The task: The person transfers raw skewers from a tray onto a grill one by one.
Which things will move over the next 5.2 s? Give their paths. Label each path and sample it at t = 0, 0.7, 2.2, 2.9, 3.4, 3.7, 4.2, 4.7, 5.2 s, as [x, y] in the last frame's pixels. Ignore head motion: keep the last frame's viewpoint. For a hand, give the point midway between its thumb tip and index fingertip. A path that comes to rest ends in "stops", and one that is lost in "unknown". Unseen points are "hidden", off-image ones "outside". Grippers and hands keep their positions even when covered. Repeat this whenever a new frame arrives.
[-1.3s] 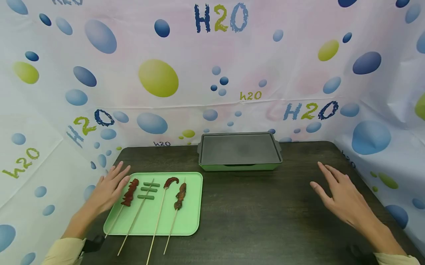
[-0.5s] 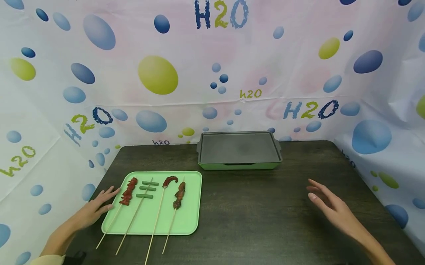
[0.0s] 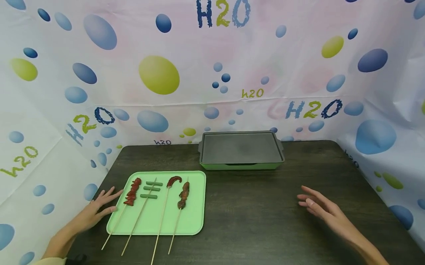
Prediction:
light green tray: [159, 202] [184, 201] [234, 201] [244, 201] stops
brown meat skewer: [183, 199] [183, 199] [183, 199] [262, 199] [259, 194] [255, 190] [245, 183] [237, 168] [227, 154]
left hand: [119, 199] [142, 200] [190, 198] [200, 198] [200, 194] stops
right hand: [305, 194] [282, 212] [258, 231] [270, 236] [267, 233] [262, 230] [253, 220] [241, 203] [229, 185]

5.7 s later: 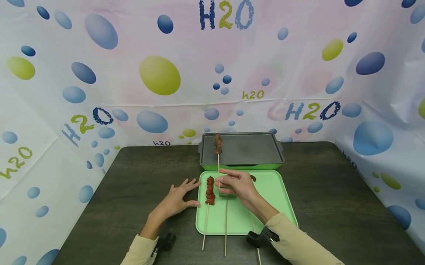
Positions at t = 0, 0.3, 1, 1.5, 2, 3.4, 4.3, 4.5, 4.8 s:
curled octopus tentacle skewer: [253, 178] [253, 178] [253, 178] [253, 178] [253, 178] [244, 183] [231, 154] [228, 146] [225, 141]
right hand: [220, 175] [216, 171] [215, 173] [230, 181] [255, 209] [255, 232] [240, 204] [236, 191] [231, 180]

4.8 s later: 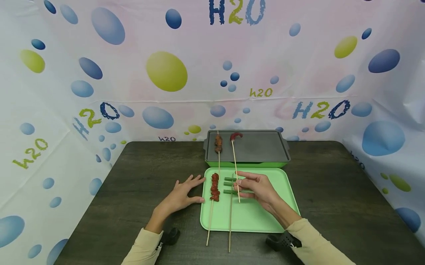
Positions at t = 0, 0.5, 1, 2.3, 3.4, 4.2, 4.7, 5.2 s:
green bean skewer: [232, 191] [232, 191] [232, 191] [232, 191] [252, 187] [258, 149] [254, 142] [254, 143]
right hand: [237, 178] [236, 171] [238, 174] [238, 220] [258, 221] [263, 179] [261, 166] [263, 166]

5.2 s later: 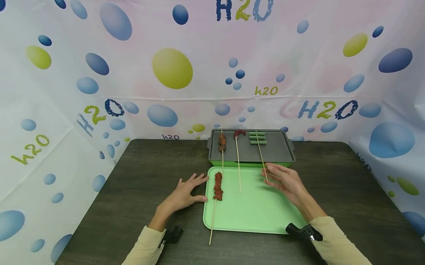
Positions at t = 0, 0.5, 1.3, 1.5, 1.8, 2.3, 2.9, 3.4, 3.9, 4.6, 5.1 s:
red meat skewer: [218, 190] [218, 190] [218, 190] [218, 190] [218, 190] [222, 190] [241, 193] [253, 190] [276, 171] [280, 151] [279, 144]
right hand: [267, 166] [266, 194] [233, 217] [226, 217] [219, 215] [219, 217] [239, 226] [254, 229] [278, 207] [286, 178] [283, 167]

